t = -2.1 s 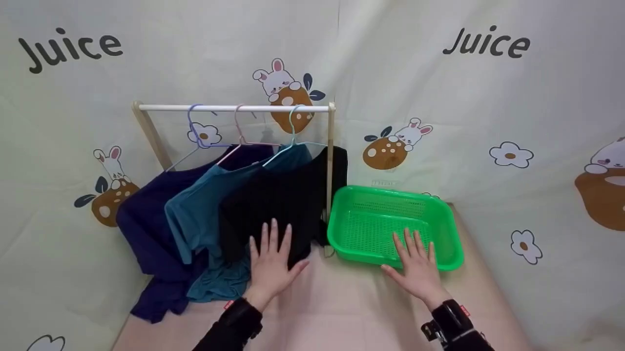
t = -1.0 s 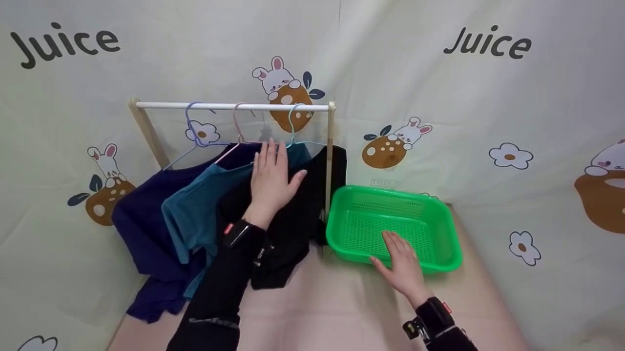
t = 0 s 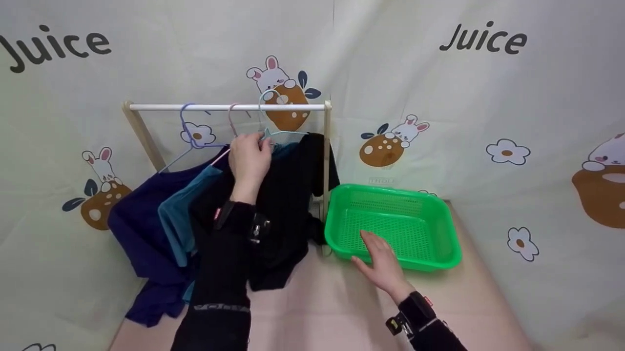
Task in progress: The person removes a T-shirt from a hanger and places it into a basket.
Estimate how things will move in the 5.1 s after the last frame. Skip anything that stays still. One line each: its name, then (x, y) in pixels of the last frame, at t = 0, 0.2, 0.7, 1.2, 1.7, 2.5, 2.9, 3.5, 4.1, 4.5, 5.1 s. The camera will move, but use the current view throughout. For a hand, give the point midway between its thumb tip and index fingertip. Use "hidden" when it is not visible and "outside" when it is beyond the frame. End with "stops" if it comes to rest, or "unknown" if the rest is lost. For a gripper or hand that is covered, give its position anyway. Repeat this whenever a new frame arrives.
black T-shirt: (281, 200) (273, 201) (265, 221) (266, 248) (272, 251) (297, 252) (298, 248) (316, 255) (327, 264) (323, 270) (324, 289)
light blue hanger: (270, 137) (255, 137) (247, 169) (262, 209) (270, 207) (288, 208) (275, 205) (271, 207) (290, 211) (297, 217) (316, 239)
left hand: (263, 140) (250, 139) (239, 171) (254, 207) (263, 205) (282, 203) (266, 202) (262, 205) (279, 208) (285, 214) (307, 229)
right hand: (353, 247) (353, 244) (356, 236) (352, 236) (345, 219) (366, 220) (388, 221) (411, 229) (393, 236) (376, 248) (370, 238)

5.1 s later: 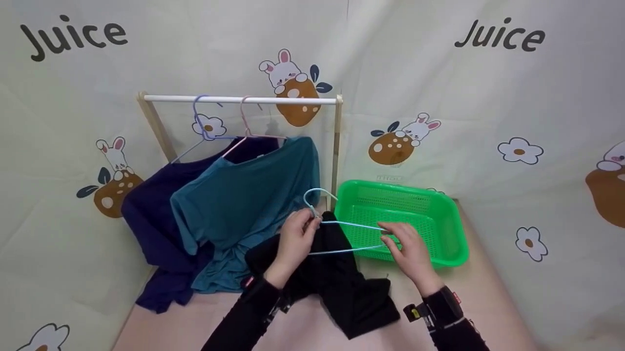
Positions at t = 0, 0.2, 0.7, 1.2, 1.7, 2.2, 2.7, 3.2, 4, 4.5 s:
light blue hanger: (324, 232) (327, 234) (338, 229) (350, 230) (387, 218) (379, 220) (362, 233) (347, 231) (270, 194) (243, 172)
left hand: (316, 222) (319, 224) (292, 224) (293, 234) (276, 240) (296, 254) (294, 235) (281, 239) (216, 231) (194, 218)
right hand: (377, 234) (378, 239) (392, 238) (403, 238) (439, 237) (434, 238) (416, 243) (401, 237) (411, 231) (406, 233)

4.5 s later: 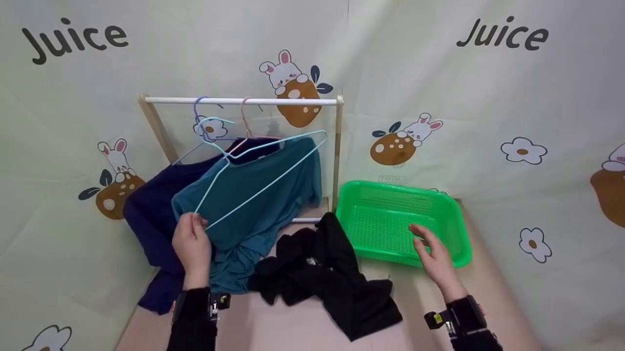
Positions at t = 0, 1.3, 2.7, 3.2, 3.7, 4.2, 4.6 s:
black T-shirt: (329, 276) (329, 276) (323, 274) (319, 273) (308, 260) (352, 211) (416, 193)
light blue hanger: (244, 174) (306, 158) stops
left hand: (196, 220) (249, 180) (257, 219) (261, 232) (249, 230) (248, 229) (234, 215)
right hand: (408, 235) (364, 259) (330, 289) (331, 281) (329, 235) (387, 177) (440, 165)

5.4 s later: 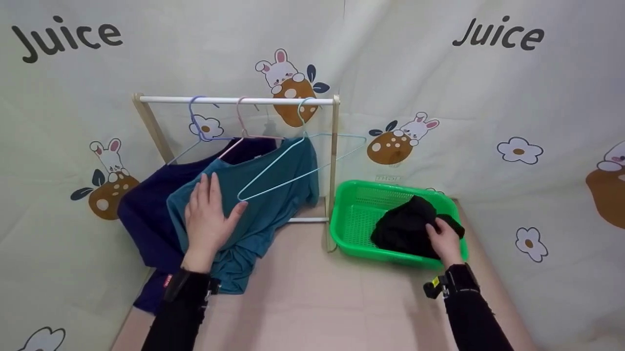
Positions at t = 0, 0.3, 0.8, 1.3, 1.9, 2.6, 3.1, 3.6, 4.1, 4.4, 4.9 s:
teal T-shirt: (250, 209) (250, 209) (250, 209) (250, 209) (258, 204) (253, 215) (256, 229) (263, 242) (276, 254) (287, 257) (297, 261)
pink hanger: (244, 140) (244, 140) (244, 140) (245, 140) (247, 136) (236, 152) (241, 187) (250, 211) (272, 232) (286, 238) (297, 241)
left hand: (227, 192) (230, 178) (240, 157) (244, 146) (241, 138) (226, 152) (230, 187) (237, 214) (261, 230) (276, 237) (289, 237)
right hand: (429, 225) (420, 238) (421, 245) (418, 250) (406, 249) (395, 246) (385, 245) (374, 245) (353, 248) (344, 251) (346, 255)

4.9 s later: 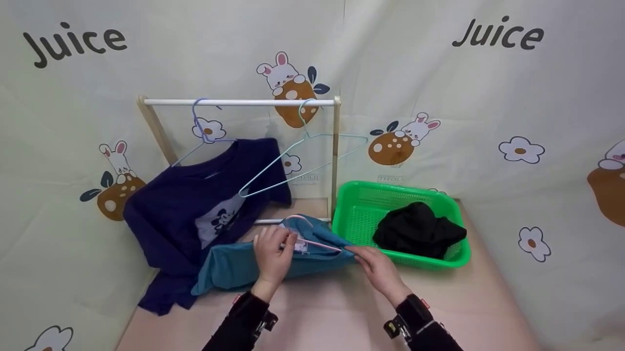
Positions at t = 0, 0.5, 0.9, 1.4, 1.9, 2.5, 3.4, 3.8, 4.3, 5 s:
teal T-shirt: (298, 260) (298, 263) (302, 257) (304, 258) (309, 264) (315, 273) (305, 272) stops
pink hanger: (298, 241) (299, 238) (290, 230) (296, 228) (309, 233) (329, 245) (382, 235) (387, 229) (369, 234) (320, 206)
left hand: (290, 238) (293, 234) (282, 226) (287, 225) (296, 226) (320, 234) (296, 233) (295, 231) (302, 238) (253, 229)
right hand: (347, 255) (358, 252) (380, 245) (386, 248) (383, 247) (377, 253) (437, 248) (440, 247) (422, 246) (422, 234)

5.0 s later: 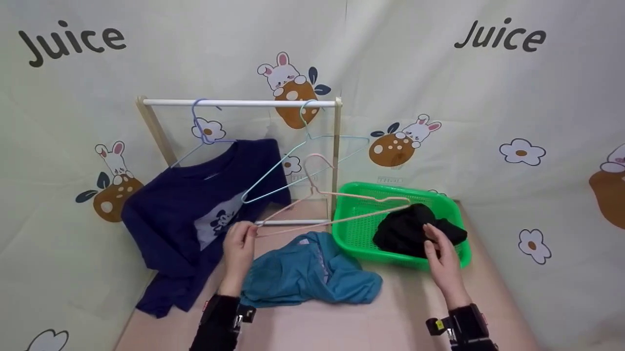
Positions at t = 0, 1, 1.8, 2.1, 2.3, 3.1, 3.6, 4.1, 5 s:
teal T-shirt: (306, 274) (306, 274) (306, 274) (306, 274) (306, 274) (306, 274) (301, 275) (299, 273) (361, 203)
pink hanger: (320, 208) (218, 173) (267, 147) (280, 155) (282, 155) (286, 159) stops
left hand: (253, 231) (172, 227) (202, 185) (214, 181) (218, 183) (220, 203) (232, 219) (231, 225) (233, 231)
right hand: (423, 236) (414, 244) (382, 256) (370, 263) (358, 269) (345, 295) (353, 296) (344, 270) (393, 162)

